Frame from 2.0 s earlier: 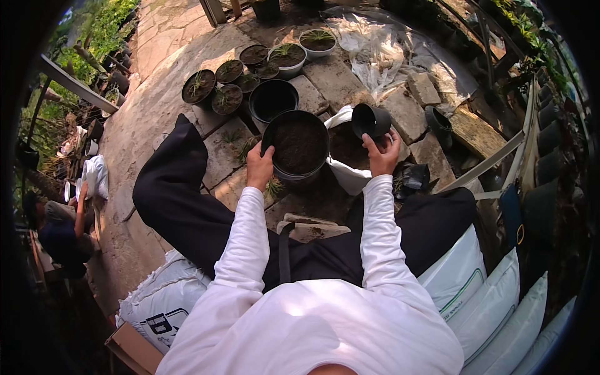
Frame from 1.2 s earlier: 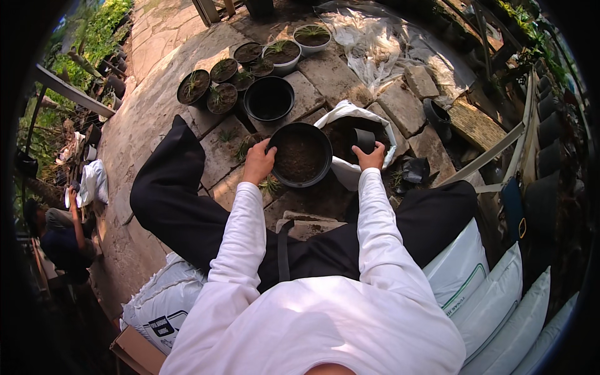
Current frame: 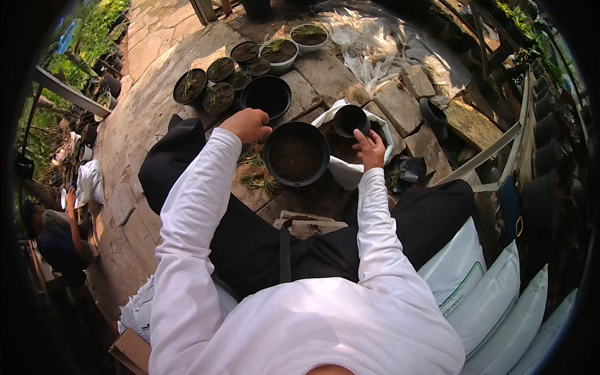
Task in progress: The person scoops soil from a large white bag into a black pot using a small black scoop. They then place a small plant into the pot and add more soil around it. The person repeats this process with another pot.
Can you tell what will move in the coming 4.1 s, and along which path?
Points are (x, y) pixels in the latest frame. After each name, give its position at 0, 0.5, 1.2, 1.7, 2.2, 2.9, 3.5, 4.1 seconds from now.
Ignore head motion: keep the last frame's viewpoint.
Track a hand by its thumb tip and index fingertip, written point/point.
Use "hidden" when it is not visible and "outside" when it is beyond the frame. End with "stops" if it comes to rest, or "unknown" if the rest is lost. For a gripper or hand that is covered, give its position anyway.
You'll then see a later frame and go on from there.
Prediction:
small black scoop pot: (352, 122) (317, 130) (342, 146) (345, 144) (346, 140) (340, 121) (312, 131) (358, 141)
right hand: (356, 131)/(366, 131) (321, 153)/(341, 123) (342, 149)/(356, 148) (340, 149)/(356, 149) (347, 144)/(354, 142) (349, 133)/(358, 118) (320, 157)/(332, 114) (350, 146)/(368, 143)

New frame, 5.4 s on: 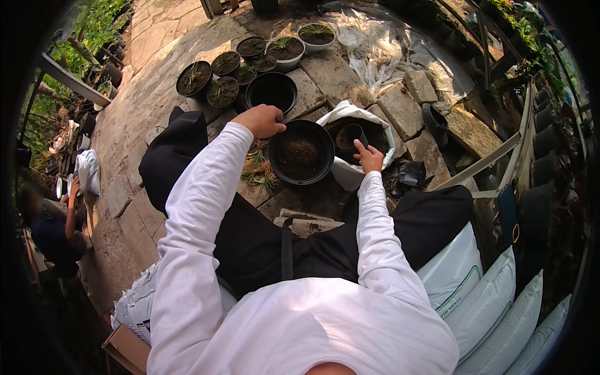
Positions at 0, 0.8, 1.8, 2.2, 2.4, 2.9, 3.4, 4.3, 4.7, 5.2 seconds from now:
small black scoop pot: (352, 138) (321, 129) (346, 143) (348, 131) (353, 122) (330, 124) (330, 121) (353, 146) (358, 130) (335, 142)
right hand: (356, 140)/(360, 145) (327, 156)/(341, 120) (346, 147)/(358, 149) (356, 138)/(362, 141) (363, 131)/(366, 131) (331, 147)/(351, 119) (330, 149)/(350, 116) (343, 153)/(368, 144) (346, 136)/(370, 131) (341, 156)/(338, 131)

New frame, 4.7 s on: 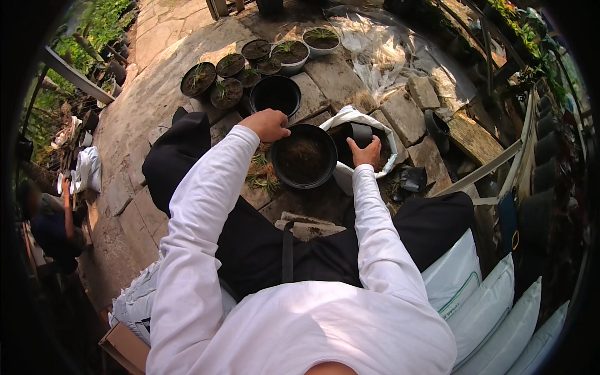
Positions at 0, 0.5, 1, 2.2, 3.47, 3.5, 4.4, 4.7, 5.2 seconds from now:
small black scoop pot: (360, 135) (338, 146) (366, 149) (358, 143) (361, 123) (363, 120) (368, 143) (351, 151) (362, 143)
right hand: (348, 140)/(373, 136) (343, 160)/(341, 136) (358, 160)/(380, 148) (355, 150)/(370, 144) (362, 132)/(378, 127) (362, 129)/(378, 123) (358, 152)/(381, 143) (348, 155)/(364, 153) (357, 148)/(375, 143)

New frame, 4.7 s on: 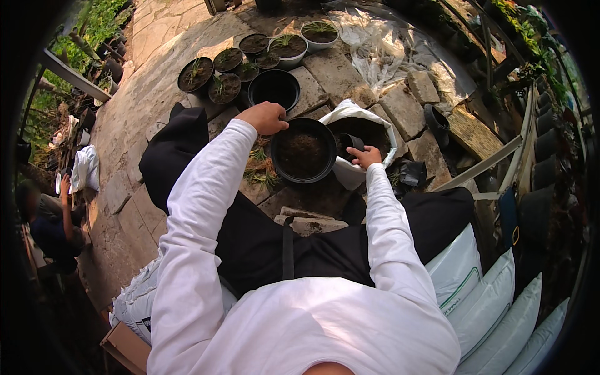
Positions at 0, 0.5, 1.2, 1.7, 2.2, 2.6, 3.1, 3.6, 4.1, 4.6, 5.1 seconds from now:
small black scoop pot: (351, 145) (362, 137) (338, 119) (357, 143) (359, 137) (365, 114) (349, 116) (350, 147) (364, 136) (343, 120) (369, 133)
right hand: (348, 150)/(363, 148) (357, 143)/(375, 137) (346, 144)/(357, 113) (351, 155)/(372, 144) (357, 143)/(375, 140) (362, 124)/(381, 116) (347, 135)/(368, 116) (345, 152)/(365, 148) (360, 140)/(377, 138) (346, 145)/(362, 112) (363, 139)/(385, 135)

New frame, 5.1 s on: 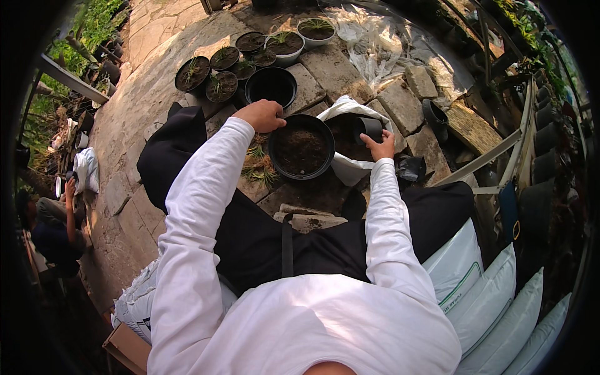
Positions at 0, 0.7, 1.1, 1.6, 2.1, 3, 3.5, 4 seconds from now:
small black scoop pot: (368, 129) (368, 130) (366, 116) (332, 107) (349, 133) (357, 129) (312, 128) (368, 127)
right hand: (362, 135)/(384, 130) (360, 136)/(376, 132) (364, 125)/(382, 119) (335, 130)/(356, 105) (343, 146)/(363, 132) (355, 137)/(371, 132) (320, 151)/(331, 117) (357, 135)/(381, 129)

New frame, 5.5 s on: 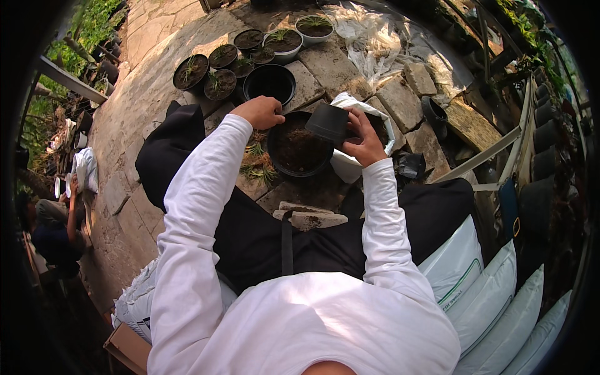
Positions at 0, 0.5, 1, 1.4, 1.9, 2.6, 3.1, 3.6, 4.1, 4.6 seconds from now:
small black scoop pot: (327, 123) (357, 136) (350, 136) (358, 112) (352, 104) (342, 134) (355, 123) (304, 128) (366, 132) (355, 128)
right hand: (341, 144)/(346, 111) (349, 145)/(371, 134) (347, 141)/(364, 136) (356, 124)/(371, 115) (348, 126)/(369, 105) (344, 137)/(353, 141) (357, 130)/(368, 128) (319, 148)/(322, 113) (359, 144)/(380, 132) (349, 134)/(366, 134)

